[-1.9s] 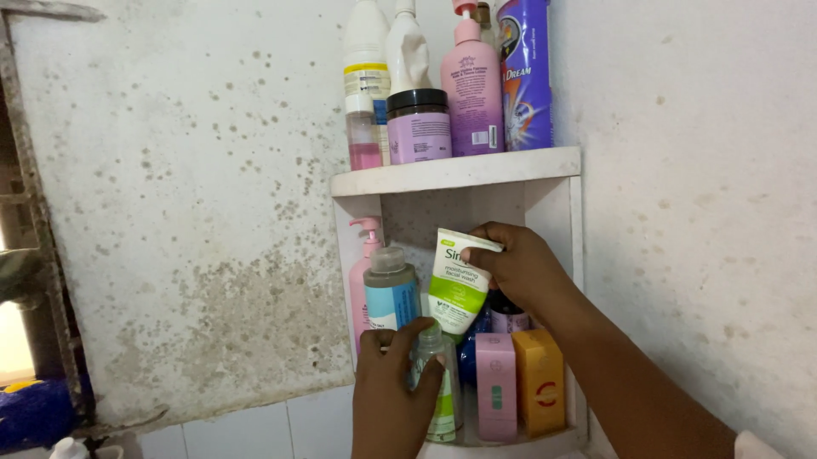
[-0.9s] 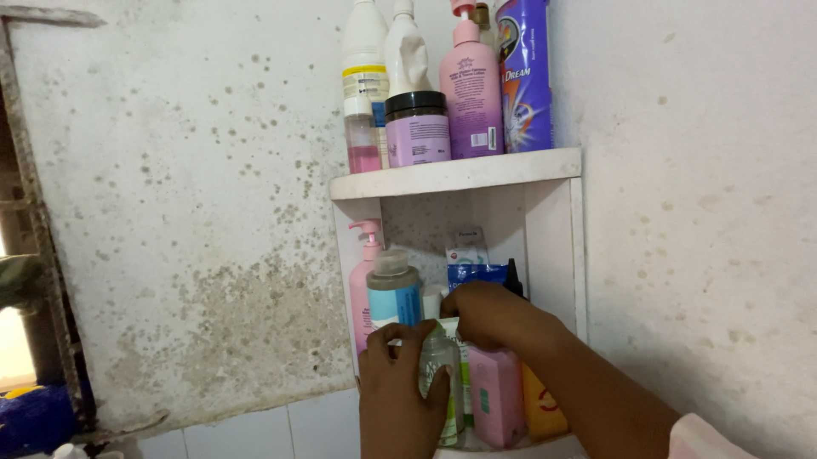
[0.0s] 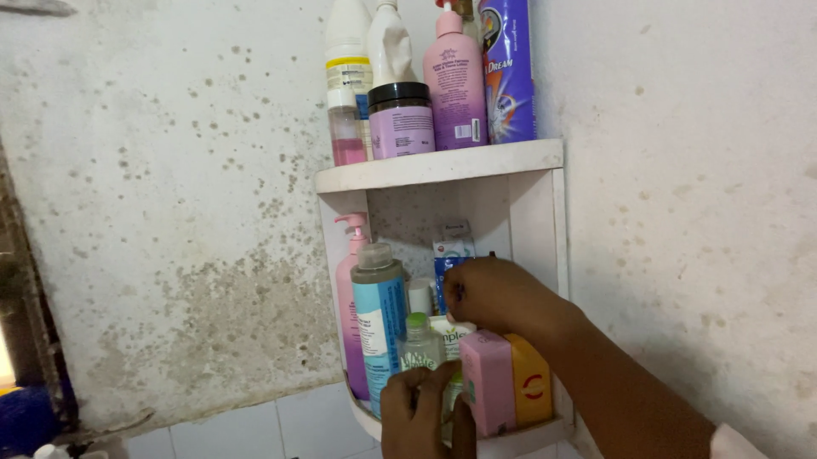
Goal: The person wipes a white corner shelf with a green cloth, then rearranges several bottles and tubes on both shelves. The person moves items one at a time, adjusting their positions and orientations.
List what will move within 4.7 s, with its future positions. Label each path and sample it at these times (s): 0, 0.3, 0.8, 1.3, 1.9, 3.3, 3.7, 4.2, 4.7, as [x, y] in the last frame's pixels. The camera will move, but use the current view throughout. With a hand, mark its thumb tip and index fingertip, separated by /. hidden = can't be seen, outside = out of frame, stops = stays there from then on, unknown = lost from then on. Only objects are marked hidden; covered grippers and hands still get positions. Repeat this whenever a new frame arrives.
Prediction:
clear Simple bottle with green cap: [420, 363] [422, 366] [426, 367] [425, 367] [422, 370] [421, 371] [427, 361] [417, 343] [417, 343]
pink carton: [488, 381] [493, 385] [484, 381] [489, 382] [489, 382] [482, 381] [491, 371] [481, 340] [481, 340]
left hand: [456, 408]/[451, 357] [464, 416]/[463, 381] [465, 430]/[465, 395] [468, 435]/[467, 400] [482, 414]/[470, 401] [445, 398]/[389, 344] [452, 386]/[381, 346] [424, 266]/[411, 228] [408, 104]/[414, 75]
right hand: [455, 317]/[458, 308] [468, 361]/[497, 334] [494, 363]/[479, 335] [471, 320]/[460, 297] [452, 312]/[441, 308] [470, 371]/[465, 332] [482, 346]/[478, 310] [518, 234]/[513, 216] [461, 247]/[450, 229]

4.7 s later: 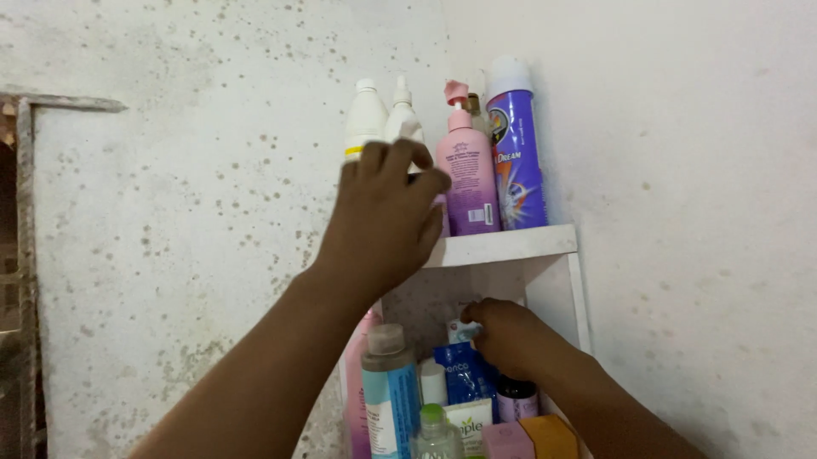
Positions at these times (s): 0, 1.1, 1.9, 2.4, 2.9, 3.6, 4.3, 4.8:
blue Dorco razor packet: [466, 374] [466, 374] [466, 374] [466, 374] [476, 368] stops
Formula toothbrush pack: [463, 331] [454, 340] [461, 341] [471, 332] [466, 321] [458, 316] [452, 321] [456, 354]
left hand: [434, 212]/[441, 187] [433, 254]/[434, 234] [442, 259]/[443, 238] [435, 267]/[439, 246] [435, 265]/[444, 235] [426, 272]/[445, 237] stops
right hand: [480, 341]/[467, 320] [471, 359]/[463, 341] [453, 367]/[451, 296] [464, 361]/[452, 307] [471, 344]/[454, 302] [462, 315]/[458, 294] [470, 314]/[462, 293] [471, 342]/[462, 316]

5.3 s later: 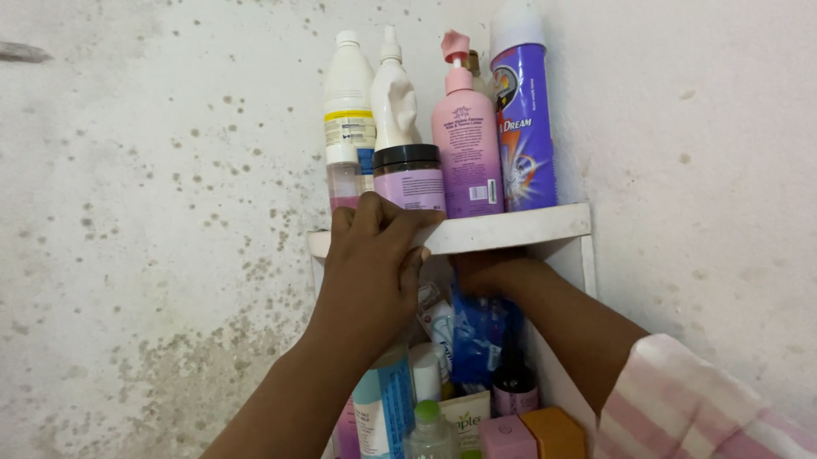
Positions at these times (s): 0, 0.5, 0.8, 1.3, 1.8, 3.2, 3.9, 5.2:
blue Dorco razor packet: [480, 331] [488, 338] [480, 336] [479, 336] [488, 332] [473, 353] stops
Formula toothbrush pack: [437, 321] [437, 321] [437, 321] [437, 321] [437, 321] [460, 349] [461, 354] [489, 339]
right hand: [463, 278]/[452, 250] [442, 284]/[437, 262] [446, 281]/[447, 261] [451, 282]/[452, 268] [459, 275]/[447, 252] [444, 308]/[443, 305] [424, 327]/[416, 290] [459, 294]/[463, 291]

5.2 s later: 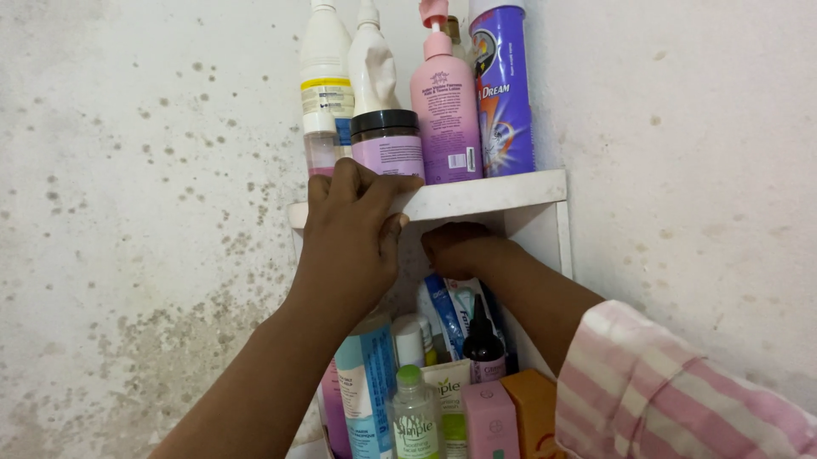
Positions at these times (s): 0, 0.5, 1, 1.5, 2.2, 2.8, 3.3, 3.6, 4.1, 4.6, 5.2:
Formula toothbrush pack: [468, 306] [478, 306] [455, 301] [408, 308] [413, 303] stops
left hand: [392, 224]/[417, 182] [393, 223]/[415, 182] [391, 226]/[412, 187] [386, 219]/[408, 179] [388, 221]/[409, 181] [387, 223]/[406, 184] [388, 227]/[408, 186] [386, 226]/[405, 187] stops
right hand: [441, 265]/[444, 263] [466, 271]/[461, 253] [433, 277]/[430, 265] [434, 295]/[426, 283] [424, 296]/[412, 270] [426, 280]/[433, 271] [433, 292]/[434, 278] [432, 288]/[431, 273] [438, 301]/[431, 284] [425, 305]/[410, 288] [416, 307]/[394, 288]

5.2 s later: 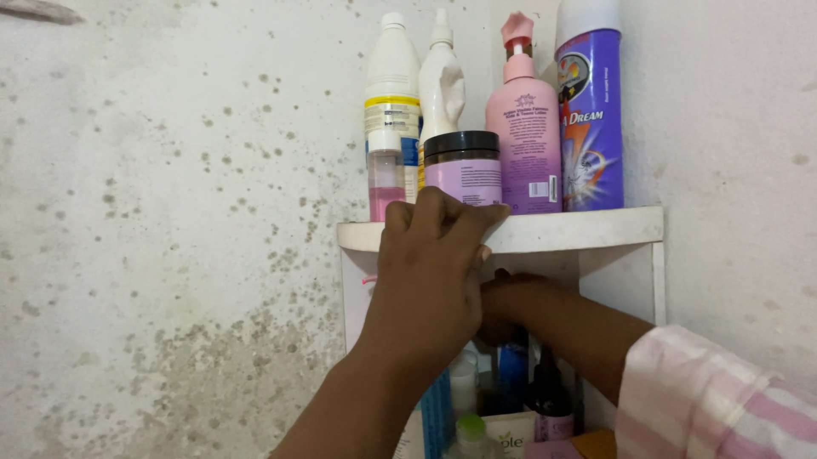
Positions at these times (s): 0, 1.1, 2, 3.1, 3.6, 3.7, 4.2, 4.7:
dark nozzle bottle with purple label: [551, 409] [551, 409] [551, 409] [551, 409] [551, 409] [551, 409] [542, 399] [541, 385]
right hand: [473, 342]/[444, 318] [529, 319]/[498, 287] [526, 326]/[492, 313] [508, 369]/[503, 362] [474, 313]/[466, 300] [482, 322]/[480, 303] [530, 384]/[522, 326] [531, 367]/[553, 305]

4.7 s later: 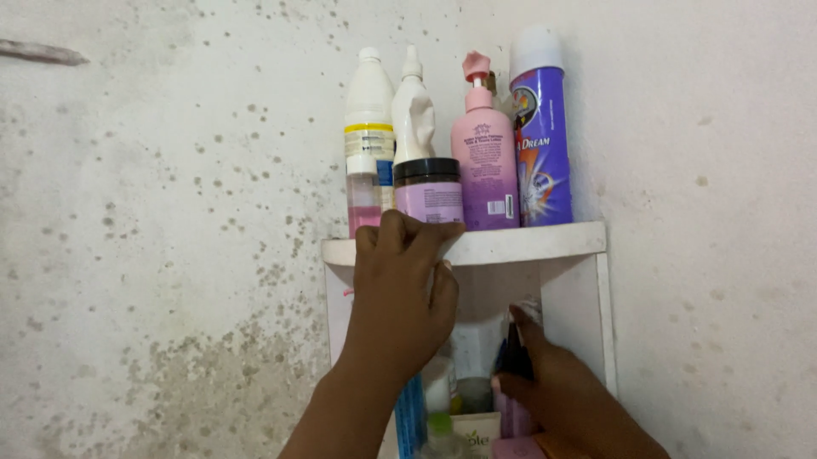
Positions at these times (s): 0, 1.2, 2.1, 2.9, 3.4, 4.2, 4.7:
pink carton: [517, 450] [517, 450] [517, 450] outside outside outside outside
dark nozzle bottle with purple label: [514, 389] [470, 351] [470, 334] stops
left hand: [440, 273]/[457, 227] [444, 274]/[459, 228] [450, 274]/[462, 227] [465, 262]/[470, 225] [452, 266]/[461, 223] stops
right hand: [501, 371]/[522, 313] [447, 301]/[455, 272] [491, 414]/[491, 342] outside/[547, 430] [512, 458]/[530, 423] [475, 425]/[466, 401] [496, 413]/[485, 390]

